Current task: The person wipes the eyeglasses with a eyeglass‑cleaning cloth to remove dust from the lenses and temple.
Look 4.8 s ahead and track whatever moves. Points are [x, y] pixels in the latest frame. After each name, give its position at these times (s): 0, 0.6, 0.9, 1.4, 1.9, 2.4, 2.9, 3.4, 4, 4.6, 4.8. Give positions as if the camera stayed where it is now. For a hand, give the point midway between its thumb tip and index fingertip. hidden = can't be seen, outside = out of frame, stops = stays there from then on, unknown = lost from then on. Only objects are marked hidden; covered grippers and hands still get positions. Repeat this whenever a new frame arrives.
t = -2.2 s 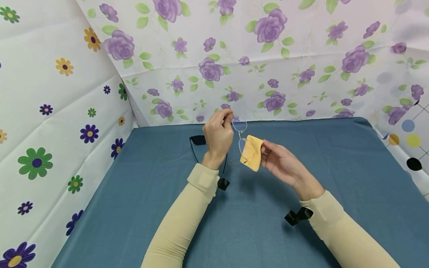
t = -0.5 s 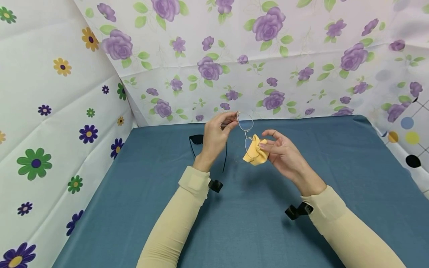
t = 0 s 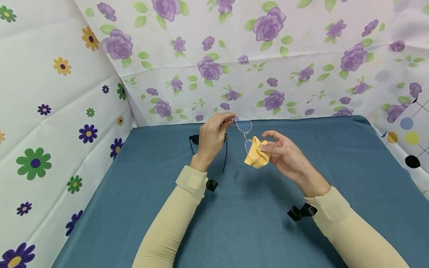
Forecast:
yellow cleaning cloth: [257, 153] [257, 153] [259, 152] [260, 149] [257, 149] [257, 150] [257, 150] [265, 140] [257, 137] [254, 140] [255, 140]
left hand: [231, 119] [228, 123] [229, 123] [236, 132] [243, 134] [244, 136] [243, 135] [239, 132] [241, 134] stops
right hand: [257, 142] [257, 142] [258, 141] [260, 137] [258, 137] [258, 138] [257, 140] [265, 133] [256, 138] [255, 142] [253, 142]

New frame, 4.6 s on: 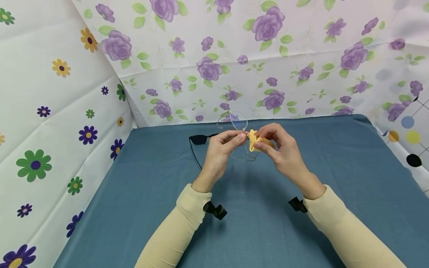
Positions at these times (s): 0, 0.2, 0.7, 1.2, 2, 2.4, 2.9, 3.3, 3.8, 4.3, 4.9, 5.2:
thin metal-frame eyeglasses: [244, 132] [244, 132] [238, 130] [240, 131] [238, 132] [238, 131] [239, 132] [239, 131] [234, 130] [233, 130] [228, 127] [229, 127]
yellow cleaning cloth: [254, 140] [254, 140] [249, 137] [250, 135] [247, 145] [251, 150] [265, 138] [251, 142] [251, 144] [244, 157] [254, 157] [254, 152]
left hand: [242, 135] [242, 135] [237, 132] [239, 133] [237, 133] [237, 132] [237, 132] [236, 133] [233, 130] [232, 130] [225, 127] [228, 128]
right hand: [255, 142] [253, 142] [252, 146] [251, 143] [249, 153] [253, 156] [268, 130] [250, 141] [250, 150] [243, 162] [256, 151] [256, 146]

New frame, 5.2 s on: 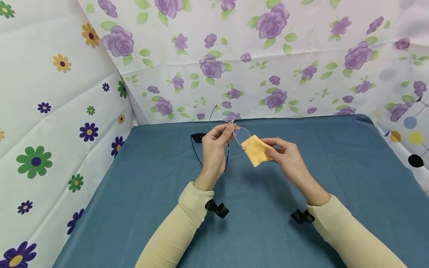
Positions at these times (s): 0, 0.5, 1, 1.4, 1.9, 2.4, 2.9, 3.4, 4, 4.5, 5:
thin metal-frame eyeglasses: [232, 125] [231, 125] [231, 125] [232, 125] [238, 122] [239, 128] [243, 135] [244, 141] [244, 136] [236, 131] [233, 129]
yellow cleaning cloth: [256, 150] [252, 152] [246, 150] [243, 151] [262, 134] [264, 134] [266, 133] [264, 133] [269, 135] [274, 130] [277, 121]
left hand: [231, 126] [228, 125] [228, 126] [229, 127] [233, 126] [232, 126] [240, 138] [242, 145] [239, 139] [233, 133] [230, 131]
right hand: [259, 145] [255, 152] [248, 147] [242, 148] [259, 132] [259, 130] [260, 130] [257, 131] [260, 129] [267, 127] [274, 124]

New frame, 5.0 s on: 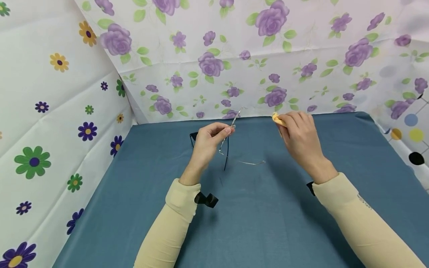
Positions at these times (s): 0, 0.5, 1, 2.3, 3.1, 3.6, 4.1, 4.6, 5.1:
yellow cleaning cloth: [277, 119] [284, 121] [288, 124] [237, 154] [254, 151] [265, 151] [278, 147] [279, 141] [270, 142]
right hand: [274, 122] [280, 122] [283, 123] [238, 156] [253, 155] [262, 153] [272, 146] [275, 137] [269, 132]

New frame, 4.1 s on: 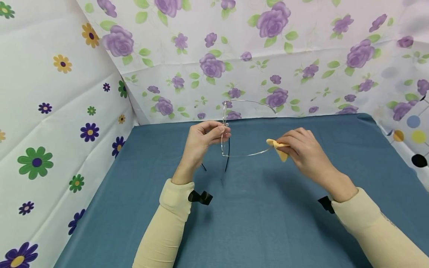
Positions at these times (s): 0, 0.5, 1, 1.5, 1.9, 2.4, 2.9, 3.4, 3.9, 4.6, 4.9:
thin metal-frame eyeglasses: [225, 129] [227, 128] [228, 129] [235, 132] [238, 134] stops
yellow cleaning cloth: [279, 148] [281, 142] [271, 144] [264, 129] [256, 123] [254, 121] [243, 125] [245, 133] [254, 125] stops
left hand: [223, 128] [225, 129] [227, 129] [233, 132] [234, 132] [238, 137] [235, 136] [236, 137] [234, 136] [236, 137] [237, 137]
right hand: [273, 148] [276, 139] [271, 133] [261, 124] [253, 127] [250, 124] [241, 131] [246, 137] [252, 130] stops

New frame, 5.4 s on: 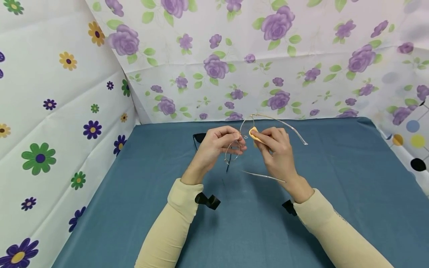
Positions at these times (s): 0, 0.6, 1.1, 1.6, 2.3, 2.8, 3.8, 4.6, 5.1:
yellow cleaning cloth: [253, 134] [262, 142] [258, 144] [244, 144] [233, 148] [238, 151] [238, 142] [234, 152] [248, 141]
left hand: [238, 136] [235, 134] [233, 130] [237, 132] [237, 132] [235, 130] [237, 131] [234, 129] [233, 128]
right hand: [250, 137] [259, 135] [257, 139] [243, 145] [230, 151] [236, 157] [235, 144] [231, 156] [246, 144]

